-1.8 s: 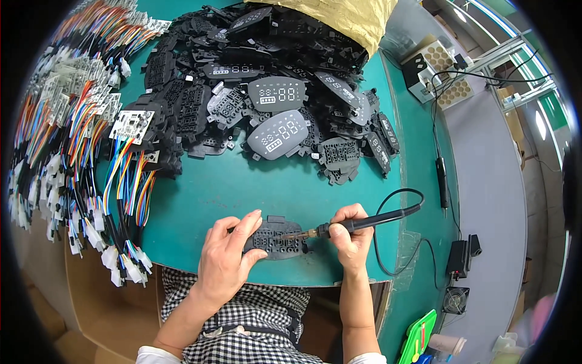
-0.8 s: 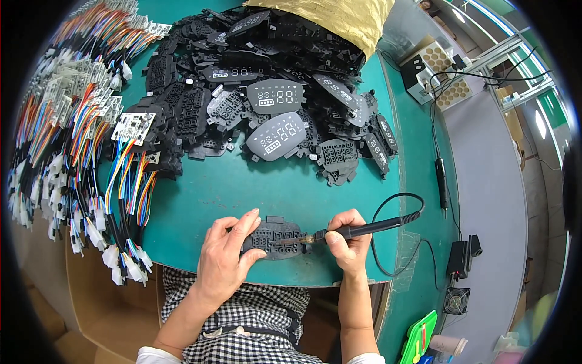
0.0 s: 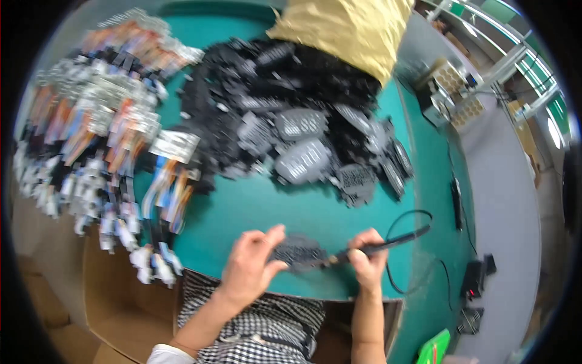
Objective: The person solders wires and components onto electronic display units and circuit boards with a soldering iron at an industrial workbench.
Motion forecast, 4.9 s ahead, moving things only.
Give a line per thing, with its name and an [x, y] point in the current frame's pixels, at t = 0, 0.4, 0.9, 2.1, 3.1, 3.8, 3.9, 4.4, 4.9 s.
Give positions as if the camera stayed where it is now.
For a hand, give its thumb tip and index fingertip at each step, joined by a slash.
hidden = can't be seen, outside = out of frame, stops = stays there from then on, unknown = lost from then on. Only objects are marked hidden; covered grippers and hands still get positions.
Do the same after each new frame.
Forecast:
black soldering iron: [368, 249] [390, 244] [387, 237] [385, 233] [388, 240] [381, 245] [380, 247] [376, 248] [372, 249]
white circuit board with colored wires: hidden hidden [104, 90] [213, 221] [295, 249] stops
left hand: [284, 269]/[280, 229] [134, 215]/[123, 199] [89, 102]/[104, 90] [166, 246]/[191, 224] [268, 259]/[286, 248] [308, 302]/[298, 256] [300, 303]/[297, 259] [287, 278]/[298, 257] [287, 279]/[298, 256]
right hand: [348, 251]/[355, 249] [389, 235]/[390, 238] [392, 226]/[390, 230] [387, 224]/[388, 227] [389, 232]/[387, 234] [370, 242]/[372, 241] [368, 244]/[371, 242] unknown

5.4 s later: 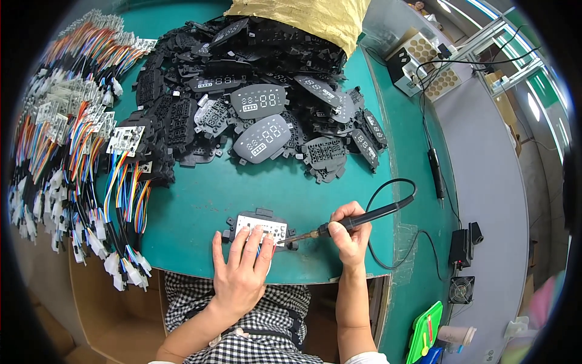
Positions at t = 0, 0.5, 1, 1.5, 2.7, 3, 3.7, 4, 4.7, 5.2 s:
black soldering iron: [346, 224] [347, 224] [353, 225] [342, 210] [340, 210] [340, 211] [343, 213] [332, 202] [310, 202] [311, 203]
right hand: [330, 223]/[337, 220] [329, 224]/[336, 220] [338, 224]/[344, 218] [329, 208]/[336, 203] [324, 207]/[334, 204] [324, 208]/[333, 205] [329, 212]/[338, 207] [317, 197]/[327, 196] [293, 202]/[304, 198] [292, 203]/[303, 198]

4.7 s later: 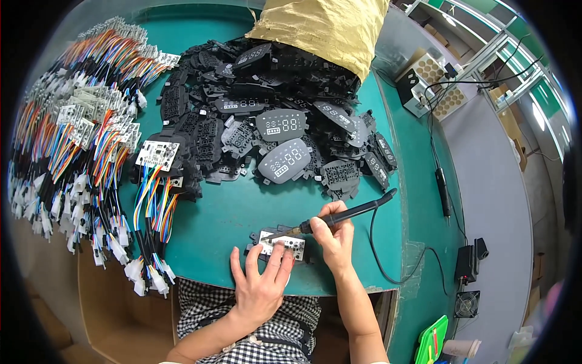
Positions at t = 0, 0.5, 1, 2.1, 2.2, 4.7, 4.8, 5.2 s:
black soldering iron: [327, 220] [328, 221] [328, 221] [355, 222] [357, 223] [330, 227] [331, 227] [341, 227]
right hand: [312, 220]/[321, 216] [311, 220]/[320, 216] [310, 221]/[319, 218] [351, 216]/[357, 215] [354, 215]/[359, 215] [313, 227]/[321, 224] [313, 227]/[321, 224] [329, 223]/[337, 220]

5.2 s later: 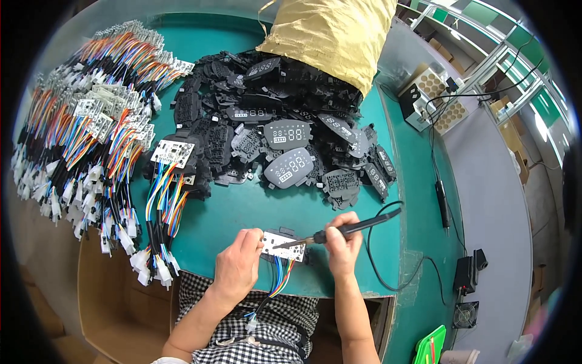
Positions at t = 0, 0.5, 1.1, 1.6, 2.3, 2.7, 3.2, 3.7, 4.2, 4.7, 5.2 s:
black soldering iron: [338, 232] [384, 233] [380, 233] [385, 232] [382, 233] [362, 238] [369, 234] [357, 240] [352, 239] [379, 227] [362, 242]
black plastic display housing: [282, 248] [258, 229] [171, 152] stops
white circuit board with colored wires: [283, 247] [256, 226] [169, 149] stops
black plastic display housing: [289, 167] [289, 167] [289, 167] [289, 167] [290, 161] [323, 223] [323, 229] [314, 247] [305, 248] [292, 259] [291, 257]
left hand: [259, 249]/[260, 238] [216, 228]/[219, 214] [145, 148]/[144, 136] [285, 203]/[277, 172] [273, 178]/[275, 169] [307, 226]/[311, 232] [313, 242]/[315, 233] [297, 256]/[301, 246] [290, 254]/[297, 241] [280, 260]/[281, 241] [282, 277]/[276, 237]
right hand: [327, 228]/[335, 225] [392, 225]/[391, 228] [386, 225]/[385, 227] [392, 226]/[389, 225] [379, 231]/[379, 214] [333, 235]/[352, 226] [339, 232]/[360, 227] [327, 245]/[348, 236] [319, 249]/[342, 241] [408, 236]/[386, 219] [351, 244]/[356, 234]

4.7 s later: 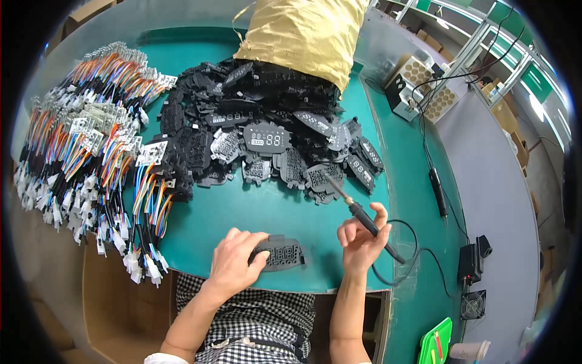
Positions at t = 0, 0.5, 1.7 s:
black soldering iron: [362, 217] [345, 233] [336, 236]
left hand: [264, 256]/[264, 237] [267, 273]/[257, 233] [268, 272]/[255, 225]
right hand: [394, 224]/[370, 208] [333, 235]/[338, 226] [312, 238]/[322, 236]

